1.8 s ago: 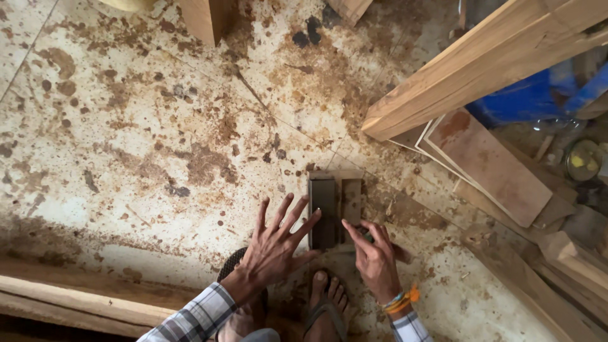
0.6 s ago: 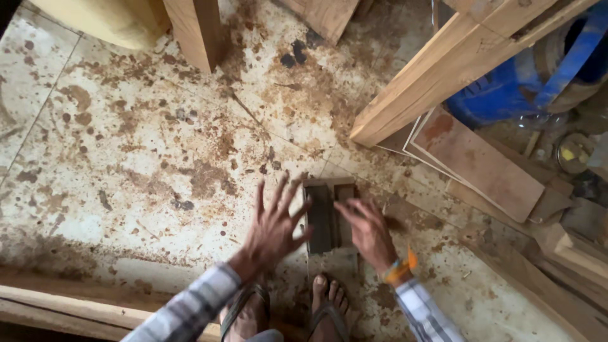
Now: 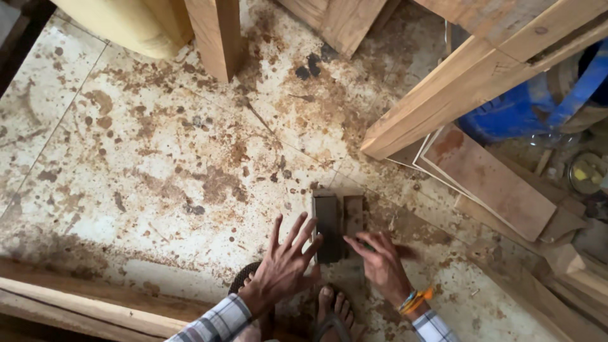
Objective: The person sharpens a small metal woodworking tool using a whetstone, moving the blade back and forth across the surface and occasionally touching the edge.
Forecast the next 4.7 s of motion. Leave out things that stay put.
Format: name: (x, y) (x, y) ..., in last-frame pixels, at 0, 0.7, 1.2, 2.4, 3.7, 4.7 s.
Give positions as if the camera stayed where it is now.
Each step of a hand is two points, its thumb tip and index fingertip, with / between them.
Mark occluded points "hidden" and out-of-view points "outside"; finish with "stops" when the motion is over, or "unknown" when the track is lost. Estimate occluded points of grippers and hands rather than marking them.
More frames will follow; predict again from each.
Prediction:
wooden-handled metal chisel: (367, 245) (364, 208) (366, 216) (365, 250) (342, 321) (358, 265)
left hand: (322, 270)/(322, 227) (309, 238)/(315, 209) (316, 247)/(319, 214) (319, 279)/(318, 240) (337, 288)/(339, 279) (308, 253)/(308, 230)
right hand: (367, 253)/(346, 232) (368, 226)/(346, 205) (368, 231)/(345, 211) (367, 255)/(344, 239) (355, 312)/(340, 288) (347, 259)/(348, 245)

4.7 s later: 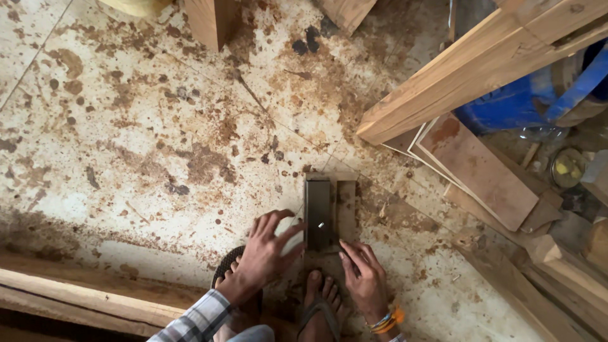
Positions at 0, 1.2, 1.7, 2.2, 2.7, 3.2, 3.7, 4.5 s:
wooden-handled metal chisel: (353, 260) (362, 226) (360, 239) (362, 227) (366, 216) (367, 214) (362, 268) (345, 315)
left hand: (303, 247)/(304, 223) (326, 253)/(303, 232) (323, 262)/(310, 235) (316, 252)/(310, 220) (326, 242)/(319, 207) (330, 244)/(318, 209) (313, 288)/(325, 258) (337, 277)/(343, 267)
right hand: (343, 253)/(344, 240) (357, 231)/(350, 217) (349, 241)/(346, 227) (352, 234)/(348, 222) (357, 223)/(351, 211) (358, 221)/(351, 210) (362, 271)/(349, 261) (351, 298)/(338, 281)

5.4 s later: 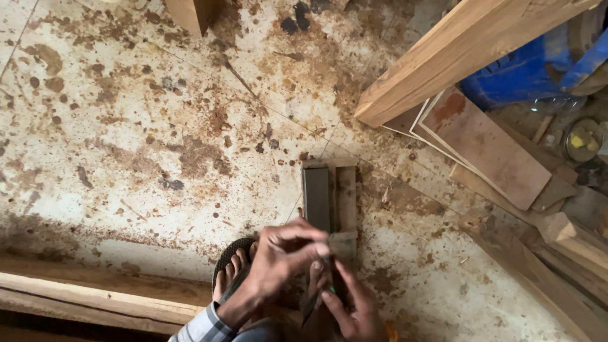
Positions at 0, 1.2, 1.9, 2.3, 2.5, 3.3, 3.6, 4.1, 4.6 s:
wooden-handled metal chisel: (332, 293) (328, 271) (326, 265) (327, 254) (326, 272) (324, 291) (317, 238) (319, 262) (327, 237)
left hand: (323, 251)/(325, 241) (300, 257)/(322, 218) (298, 260)/(318, 219) (298, 259)/(316, 212) (288, 272)/(317, 223) (294, 275)/(318, 238) (287, 244)/(309, 198) (294, 267)/(310, 213) (290, 219)/(316, 175)
right hand: (329, 291)/(334, 254) (326, 256)/(329, 232) (324, 252)/(328, 228) (324, 243)/(327, 220) (321, 256)/(324, 232) (316, 263)/(318, 239) (316, 240)/(319, 218) (315, 249)/(318, 226) (323, 218)/(327, 189)

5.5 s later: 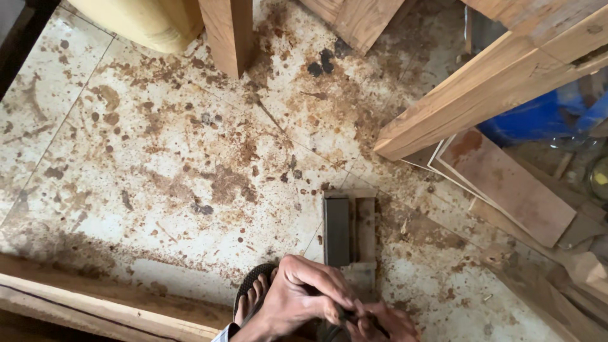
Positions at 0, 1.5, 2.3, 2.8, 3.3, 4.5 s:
wooden-handled metal chisel: (372, 323) (372, 331) (372, 329) (372, 315) (371, 302) (373, 219)
left hand: (336, 310)/(344, 301) (344, 307)/(349, 299) (342, 314)/(350, 296) (343, 298)/(352, 281) (341, 276)/(347, 261) (334, 245)/(328, 202)
right hand: (362, 317)/(360, 311) (359, 334)/(374, 317) (383, 325)/(375, 309) (371, 320)/(374, 307) (367, 305)/(370, 295) (360, 223)/(357, 208)

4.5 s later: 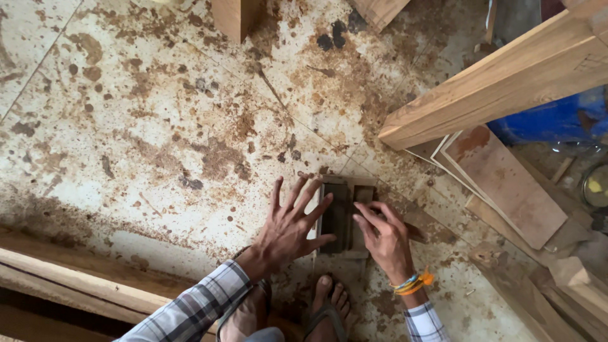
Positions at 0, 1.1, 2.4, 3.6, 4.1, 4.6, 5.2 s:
wooden-handled metal chisel: (376, 215) (373, 212) (373, 222) (375, 221) (374, 226) (378, 205) (377, 293)
left hand: (333, 239)/(330, 194) (334, 250)/(321, 199) (337, 244)/(321, 205) (331, 251)/(321, 205) (333, 257)/(321, 213) (337, 239)/(325, 194) (332, 294)/(334, 251)
right hand: (361, 218)/(360, 202) (361, 222)/(354, 205) (364, 223)/(354, 205) (362, 227)/(351, 208) (365, 236)/(353, 214) (369, 220)/(357, 196) (363, 288)/(358, 273)

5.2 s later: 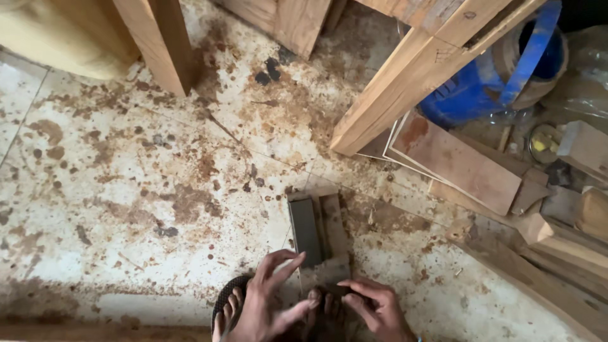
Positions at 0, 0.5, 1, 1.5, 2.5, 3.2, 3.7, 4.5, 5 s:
wooden-handled metal chisel: (359, 297) (341, 307) (339, 307) (341, 308) (320, 290) (318, 288) (317, 294) (320, 293) (318, 305)
left hand: (311, 306)/(306, 263) (316, 294)/(321, 282) (308, 296)/(314, 285) (313, 300)/(316, 288) (286, 259)/(287, 247) (295, 282)/(306, 243) (293, 288)/(306, 246) (294, 293)/(306, 244) (294, 309)/(304, 249)
right hand: (349, 297)/(343, 284) (338, 307)/(326, 287) (337, 309)/(330, 294) (344, 318)/(342, 295) (314, 281)/(316, 255) (313, 270)/(316, 251) (313, 272)/(317, 255) (313, 270)/(316, 254) (312, 277)/(314, 261)

